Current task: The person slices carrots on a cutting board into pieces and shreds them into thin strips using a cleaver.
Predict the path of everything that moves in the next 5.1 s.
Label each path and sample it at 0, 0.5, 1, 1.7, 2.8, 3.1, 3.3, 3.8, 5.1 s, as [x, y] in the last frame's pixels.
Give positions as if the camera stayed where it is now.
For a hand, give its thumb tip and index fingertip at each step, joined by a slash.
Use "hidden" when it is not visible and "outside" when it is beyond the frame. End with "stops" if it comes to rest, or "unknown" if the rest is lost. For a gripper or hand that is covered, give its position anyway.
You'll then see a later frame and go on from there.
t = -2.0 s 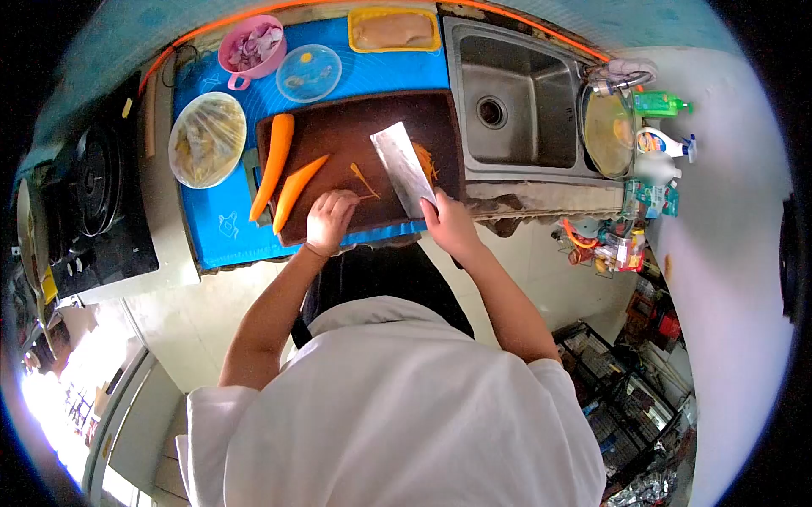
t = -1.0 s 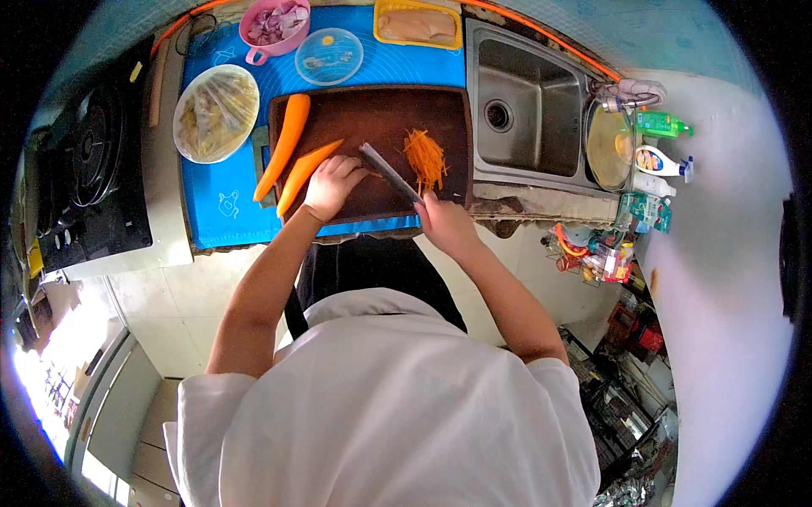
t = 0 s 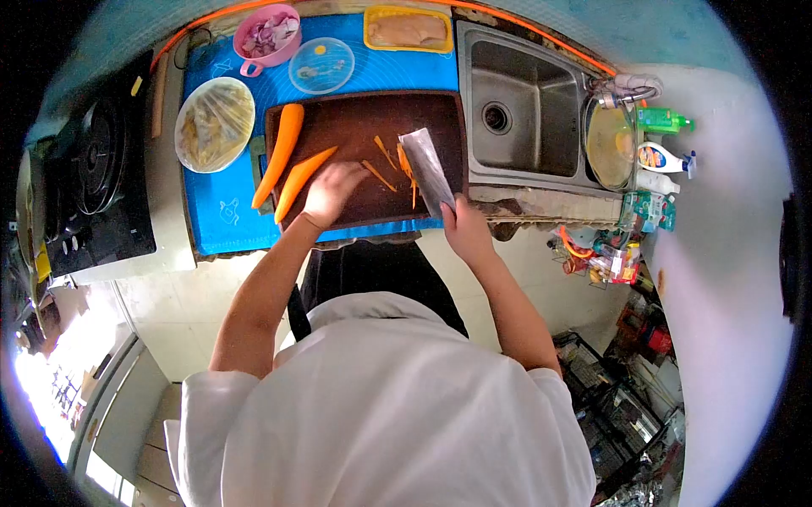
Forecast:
steel cleaver: [429, 174] [407, 179] [400, 179] [416, 161] [426, 175] [429, 197] [424, 188] [413, 192] [414, 189]
pile of shredded carrot: [406, 160] [406, 160] [406, 160] [406, 160] [455, 150] [458, 151] [455, 153] [442, 151] [422, 157]
thin carrot sliver: [378, 175] [378, 175] [386, 177] [395, 160] hidden hidden hidden hidden hidden
left hand: [353, 185]/[364, 172] [355, 182]/[366, 171] [368, 181]/[381, 170] [339, 185]/[351, 169] [357, 115]/[360, 99] [419, 160]/[427, 105] [439, 191]/[456, 124] unknown
right hand: [444, 206]/[454, 206] [426, 210]/[436, 211] [421, 211]/[431, 213] [424, 195]/[433, 196] [454, 207]/[464, 204] [475, 222]/[482, 210] [469, 212]/[472, 207] [454, 215]/[458, 210] [442, 233]/[450, 221]

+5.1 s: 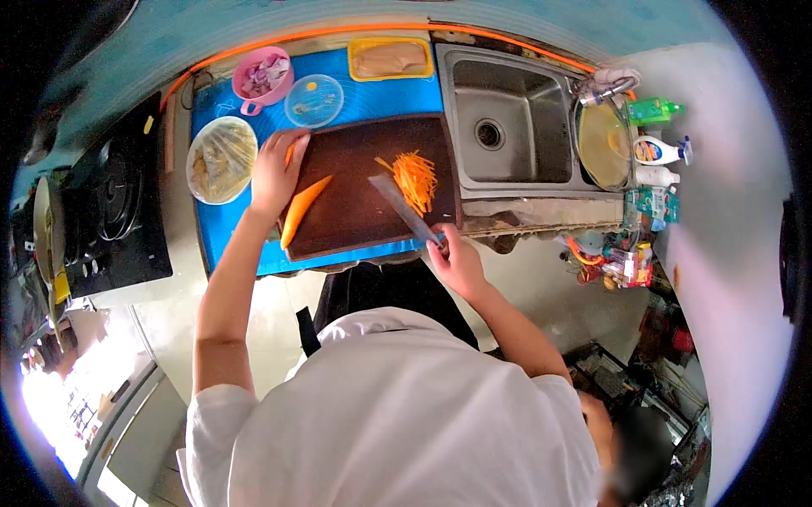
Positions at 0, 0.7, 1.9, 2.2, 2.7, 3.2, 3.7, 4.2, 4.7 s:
steel cleaver: [402, 208] [428, 180] [365, 209] [364, 208] [368, 213] [367, 210] [355, 201] [374, 209] [355, 197]
shorter diagonally cut carrot: [301, 205] [343, 212] [346, 208] [346, 210] [347, 211] [346, 212] [344, 212] [343, 207] [338, 207]
left hand: [309, 143]/[303, 134] [333, 222]/[339, 201] [348, 225]/[360, 210] [346, 225]/[356, 215] [345, 225]/[355, 215] [344, 224]/[354, 213] [346, 226]/[356, 214] [346, 222]/[359, 209] [347, 221]/[362, 208]
right hand: [433, 246]/[440, 235] [436, 214]/[446, 223] [402, 240]/[410, 236] [410, 247]/[409, 234] [416, 251]/[416, 241] [411, 243]/[412, 237] [400, 234]/[400, 224] [416, 242]/[415, 229] [390, 223]/[393, 213]

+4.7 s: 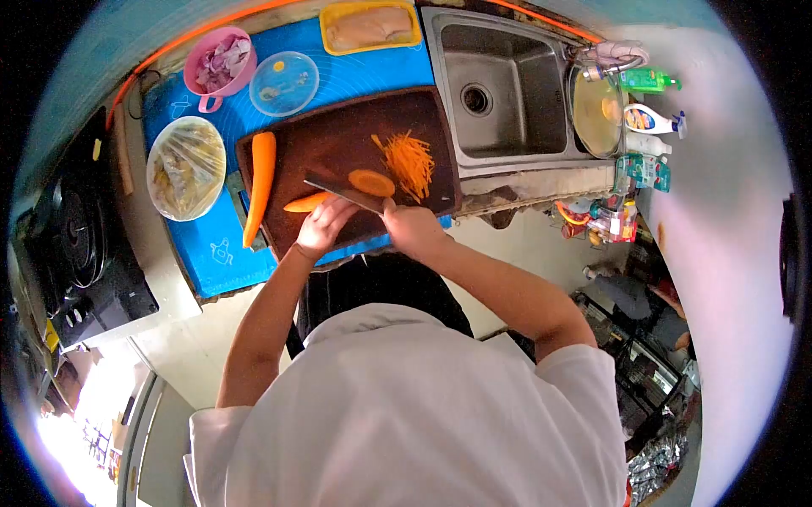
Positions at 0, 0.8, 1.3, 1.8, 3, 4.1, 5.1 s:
steel cleaver: [346, 193] [368, 218] [328, 194] [332, 188] [361, 218] [364, 216] [330, 190]
left hand: [340, 221]/[356, 205] [331, 220]/[342, 205] [333, 220]/[345, 206] [335, 219]/[348, 204] [329, 221]/[338, 208] [329, 221]/[339, 209] [333, 220]/[344, 204]
right hand: [390, 219]/[391, 206] [423, 257]/[421, 246] [380, 228]/[381, 218] [381, 217]/[381, 208] [412, 259]/[413, 252] [419, 256]/[417, 246] [379, 218]/[380, 211]

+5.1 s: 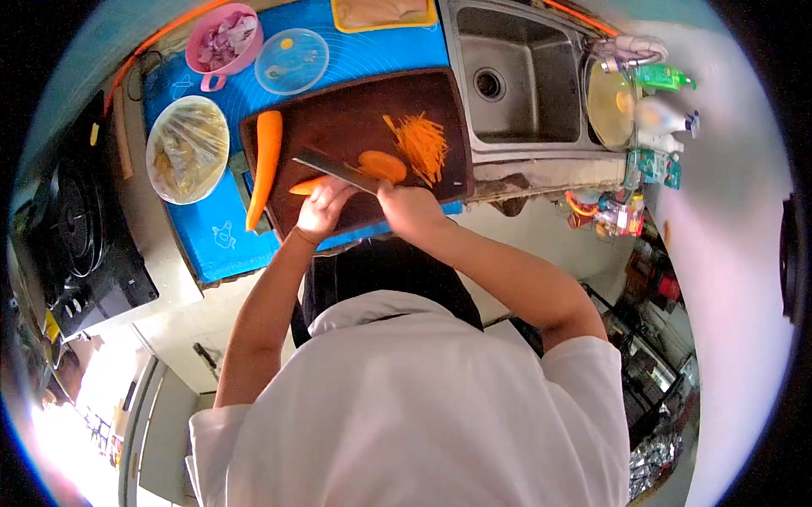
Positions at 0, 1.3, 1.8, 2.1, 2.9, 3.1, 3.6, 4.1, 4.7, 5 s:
steel cleaver: [339, 171] [363, 194] [365, 195] [366, 197] [337, 172] [343, 170] [362, 198] [361, 178] [366, 199] [359, 194]
right hand: [390, 202]/[392, 195] [416, 231]/[416, 220] [419, 233]/[418, 221] [422, 238]/[421, 228] [391, 205]/[391, 194] [393, 205]/[394, 193] [419, 235]/[420, 228] [407, 210]/[405, 199] [422, 239]/[420, 230] [412, 228]/[411, 214]

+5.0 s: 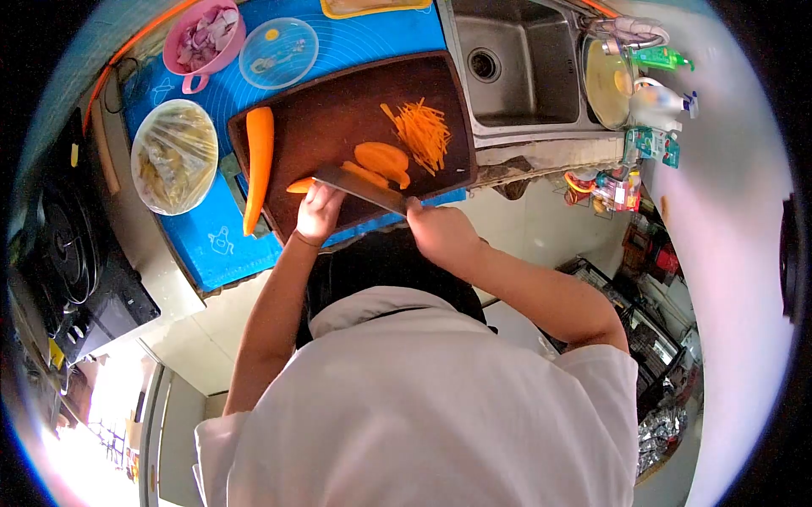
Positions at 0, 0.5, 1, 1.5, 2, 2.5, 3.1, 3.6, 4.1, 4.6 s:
steel cleaver: [362, 190] [372, 193] [371, 194] [360, 188] [336, 172] [392, 142] [437, 153] [466, 146] [489, 161] [502, 211]
shorter diagonally cut carrot: [324, 180] [321, 181] [323, 180] [324, 183] [316, 183] [316, 191] [281, 197] stops
bunch of oval carrot slices: [382, 161] [382, 161] [382, 161] [382, 161] [382, 161] [382, 161] [382, 161] [384, 168] [385, 167] [408, 185]
left hand: [335, 197]/[347, 184] [338, 202]/[347, 184] [334, 197]/[344, 185] [335, 196]/[346, 182] [340, 197]/[351, 183] [323, 208]/[333, 188] [288, 215]/[272, 195] [352, 200]/[366, 177] [358, 201]/[376, 179] [400, 192]/[419, 174]
right hand: [419, 222]/[418, 207] [419, 225]/[429, 220] [429, 230]/[428, 219] [418, 222]/[416, 208] [393, 204]/[392, 191] [421, 184]/[439, 187] [468, 193]/[471, 188] [490, 191]/[488, 183] [502, 208]/[504, 201] [501, 254]/[502, 246]

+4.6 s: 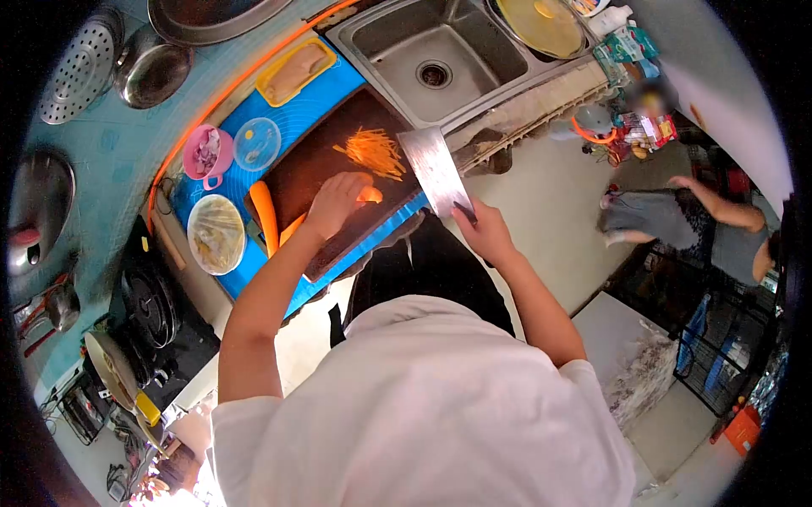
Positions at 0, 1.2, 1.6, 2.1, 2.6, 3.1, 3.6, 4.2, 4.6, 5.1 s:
steel cleaver: [435, 174] [447, 174] [433, 173] [363, 173] [357, 178] [345, 195] [343, 193] [330, 191] [328, 180] [325, 186]
bunch of oval carrot slices: [364, 193] [355, 185] [355, 190] [351, 190] [344, 195] stops
left hand: [360, 201]/[367, 181] [368, 190]/[351, 172] [370, 203]/[352, 174] [350, 209]/[349, 191] [343, 215]/[348, 198] [351, 213]/[352, 197] [351, 208]/[351, 195] [346, 209]/[347, 197] [348, 210]/[344, 197] [345, 217]/[346, 200]
right hand: [454, 212]/[460, 206] [471, 208]/[479, 204] [453, 208]/[464, 207] [401, 193]/[409, 190] [396, 198]/[401, 195] [392, 208]/[391, 203] [387, 201]/[388, 195] [372, 195]/[372, 190] [364, 193]/[371, 186] [356, 196]/[367, 188]

